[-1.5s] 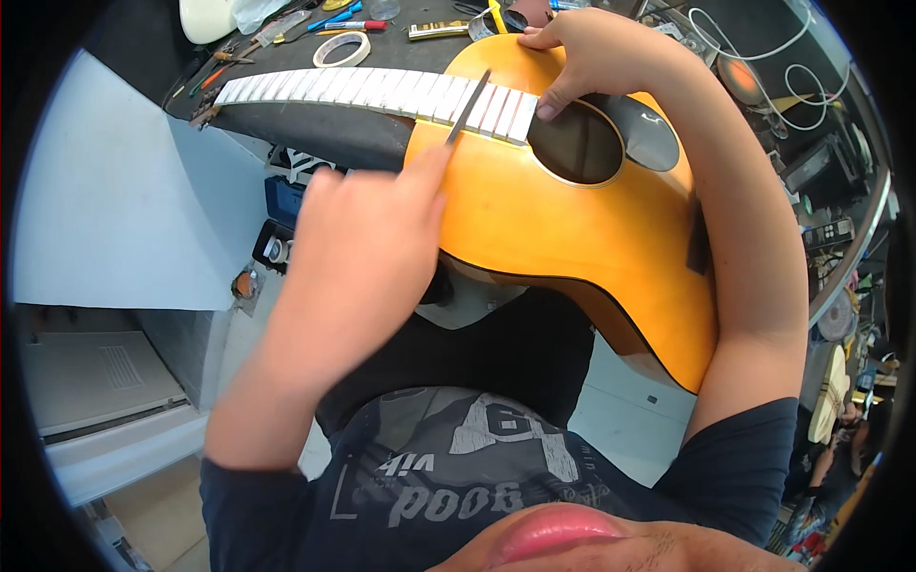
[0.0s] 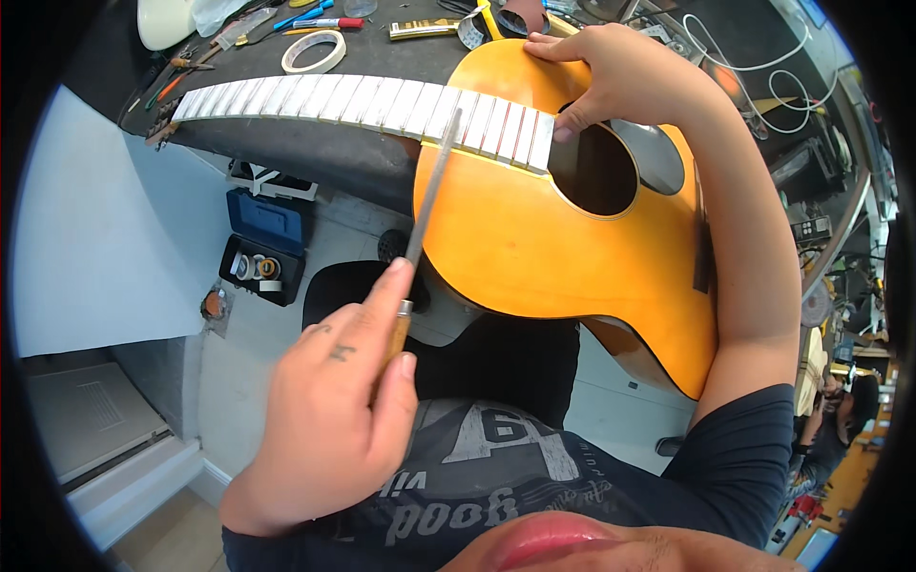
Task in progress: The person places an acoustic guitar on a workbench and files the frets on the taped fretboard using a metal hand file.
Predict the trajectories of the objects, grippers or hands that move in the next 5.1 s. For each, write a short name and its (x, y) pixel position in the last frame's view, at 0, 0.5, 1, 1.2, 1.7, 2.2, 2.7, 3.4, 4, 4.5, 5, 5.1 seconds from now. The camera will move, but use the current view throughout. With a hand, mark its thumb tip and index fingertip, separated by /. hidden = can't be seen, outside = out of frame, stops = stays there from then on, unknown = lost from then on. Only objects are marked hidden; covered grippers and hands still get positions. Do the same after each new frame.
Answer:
yellow acoustic guitar: (577, 229) (571, 228) (565, 225) (569, 226) (562, 217) (556, 213) (554, 212) (496, 192) (499, 175) (491, 166) (494, 168) (498, 170)
metal hand file: (425, 212) (461, 214) (454, 206) (469, 171) (472, 145) (464, 164) (447, 222) (70, 299) hidden hidden hidden hidden
left hand: (400, 365)/(400, 266) (427, 338)/(442, 259) (431, 322)/(429, 250) (439, 273)/(447, 200) (435, 239)/(448, 165) (428, 266)/(441, 194) (413, 342)/(423, 278) (148, 381)/(129, 313) unknown
right hand: (568, 128)/(529, 37) (564, 132)/(527, 39) (560, 138)/(544, 53) (559, 135)/(543, 57) (554, 123)/(520, 37) (556, 128)/(528, 42) (552, 129)/(529, 45) (496, 122)/(480, 57) (495, 111)/(497, 63) (485, 103)/(496, 57) (486, 107)/(500, 65) (490, 107)/(504, 65)

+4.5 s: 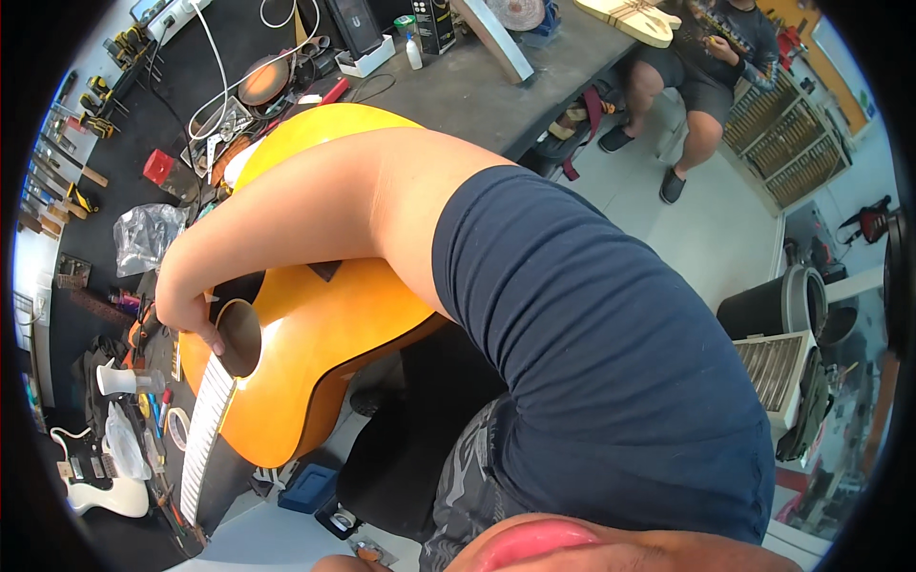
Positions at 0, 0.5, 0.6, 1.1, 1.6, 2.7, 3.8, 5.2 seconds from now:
yellow acoustic guitar: (279, 349) (279, 350) (281, 346) (297, 343) (296, 339) (277, 361) (285, 318) (293, 317)
metal hand file: hidden hidden hidden hidden (260, 467) (252, 476) (224, 496) (250, 479)
right hand: (226, 350)/(206, 314) (227, 353)/(210, 316) (228, 349)/(210, 313) (243, 326)/(215, 299) (233, 337)/(189, 321) (223, 362)/(200, 332) (233, 327)/(203, 296) (236, 307)/(203, 283)

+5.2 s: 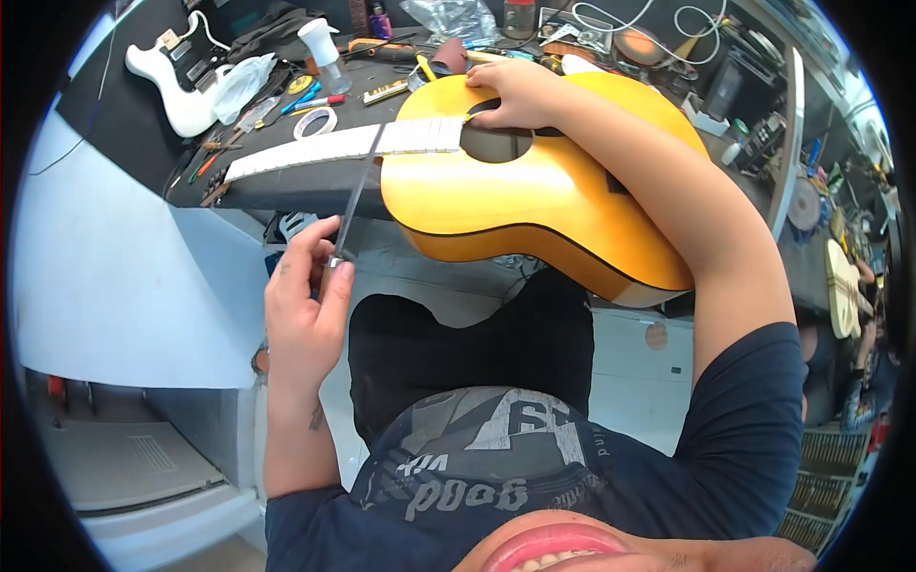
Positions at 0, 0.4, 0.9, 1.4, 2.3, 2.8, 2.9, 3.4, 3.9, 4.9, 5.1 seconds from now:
yellow acoustic guitar: (498, 176) (490, 178) (479, 195) (473, 203) (483, 200) (474, 202) (475, 197) (475, 198) stops
metal hand file: (353, 200) (358, 184) (381, 170) (395, 173) (401, 164) (386, 182) (396, 147) (400, 149) (391, 185) (403, 141) (392, 174)
left hand: (337, 263)/(332, 220) (348, 224)/(350, 182) (362, 221)/(366, 188) (365, 222)/(377, 190) (371, 209)/(381, 181) (358, 236)/(360, 205) (372, 174)/(378, 153) (374, 182)/(379, 157) (366, 226)/(371, 195) (380, 171)/(385, 149) (365, 222)/(367, 194)

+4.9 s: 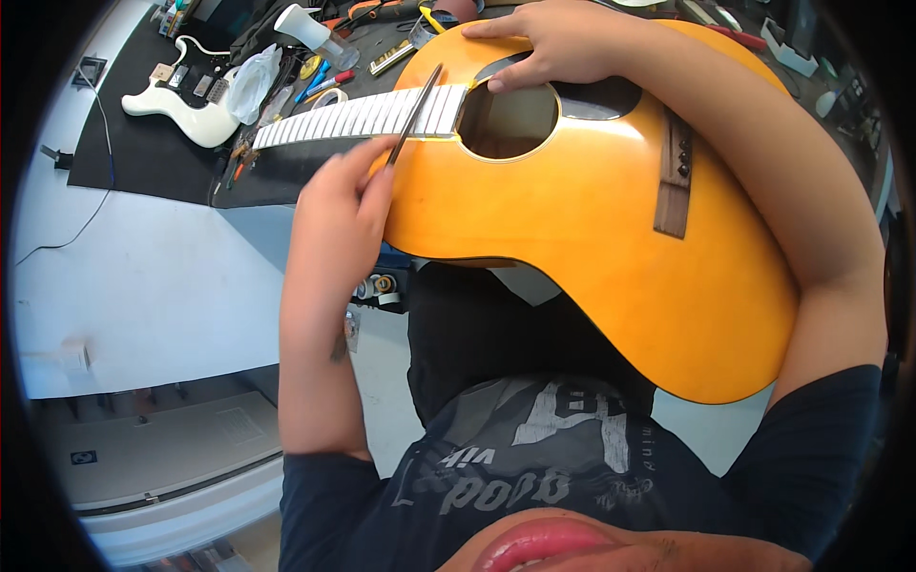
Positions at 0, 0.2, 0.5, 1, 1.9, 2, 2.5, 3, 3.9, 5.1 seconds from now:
yellow acoustic guitar: (508, 177) (506, 179) (509, 182) (507, 178) (519, 172) (524, 174) (518, 178) (526, 173) (548, 184) (549, 193)
metal hand file: (408, 127) (398, 173) (401, 178) (394, 171) (413, 122) (409, 148) (398, 186) (378, 185) (404, 189) (399, 188)
left hand: (385, 171)/(389, 140) (374, 237)/(373, 203) (374, 246)/(378, 214) (369, 228)/(375, 195) (398, 164)/(399, 135) (389, 205)/(391, 170) (375, 234)/(376, 199) (358, 262)/(365, 221) (384, 266)/(384, 216) (382, 267)/(386, 219)
right hand: (498, 90)/(485, 32) (494, 92)/(482, 33) (501, 87)/(475, 31) (494, 85)/(469, 28) (496, 81)/(471, 23) (507, 83)/(480, 26) (498, 89)/(474, 34) (502, 84)/(476, 28) (520, 85)/(482, 26) (518, 88)/(477, 28)

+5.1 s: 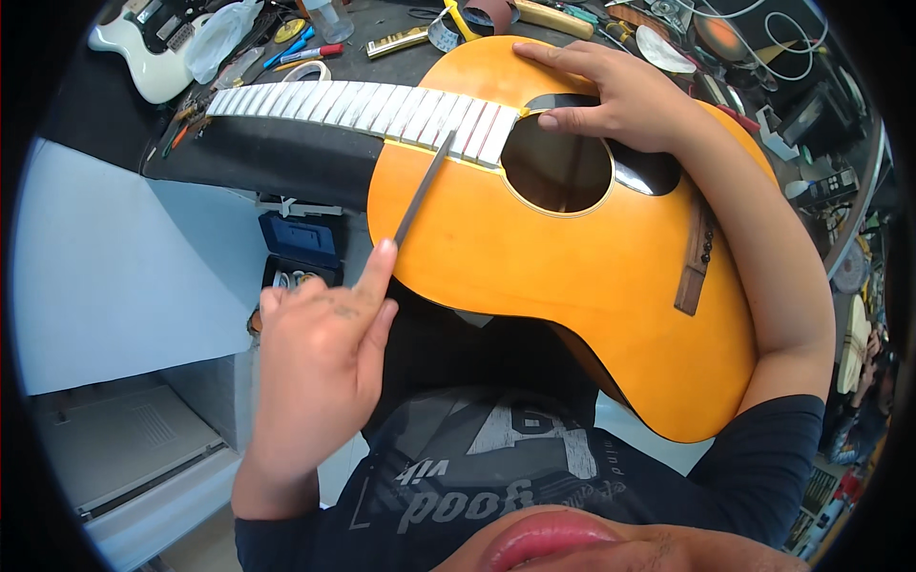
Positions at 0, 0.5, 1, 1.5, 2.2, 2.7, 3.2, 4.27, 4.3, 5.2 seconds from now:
yellow acoustic guitar: (548, 230) (556, 227) (555, 226) (554, 227) (546, 228) (547, 225) (548, 221) (532, 219) (532, 219) (512, 215)
metal hand file: (415, 204) (444, 151) (453, 133) (434, 183) (433, 165) (455, 143) (456, 125) (435, 212) (436, 212) (427, 208)
left hand: (380, 299)/(393, 240) (409, 242)/(422, 183) (415, 198)/(433, 138) (400, 276)/(413, 216) (403, 244)/(408, 190) (422, 215)/(432, 164) (427, 186)/(441, 130) (400, 313)/(409, 252) (400, 313)/(410, 254) (401, 297)/(403, 246)

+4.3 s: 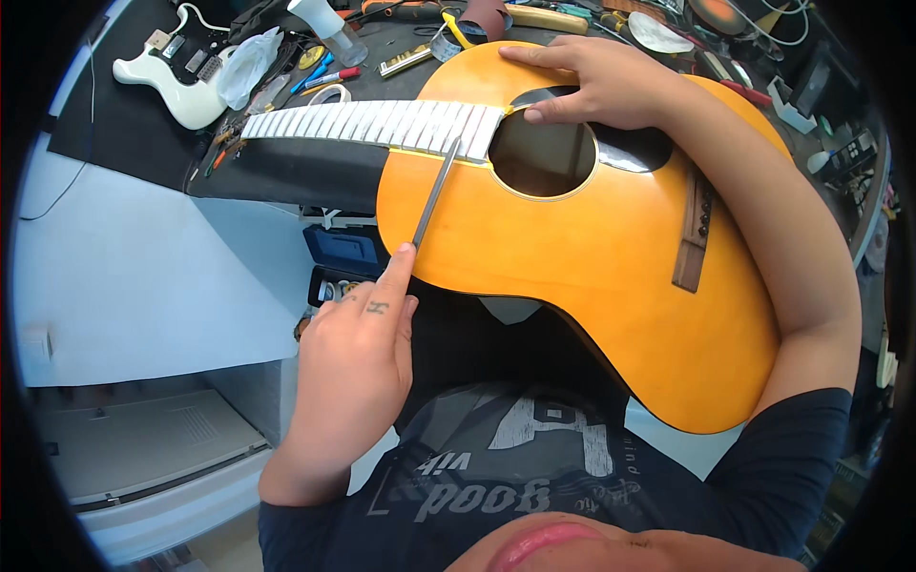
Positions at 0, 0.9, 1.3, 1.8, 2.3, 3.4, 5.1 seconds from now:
yellow acoustic guitar: (538, 214) (520, 212) (521, 212) (523, 207) (527, 210) (524, 206) (517, 208)
metal hand file: (429, 210) (421, 207) (424, 198) (436, 144) (431, 174) (434, 159) (428, 179)
left hand: (402, 302)/(406, 248) (399, 287)/(402, 242) (397, 280)/(406, 224) (402, 203)/(414, 161) (401, 253)/(410, 207) (399, 224)/(412, 181) (396, 233)/(406, 192)

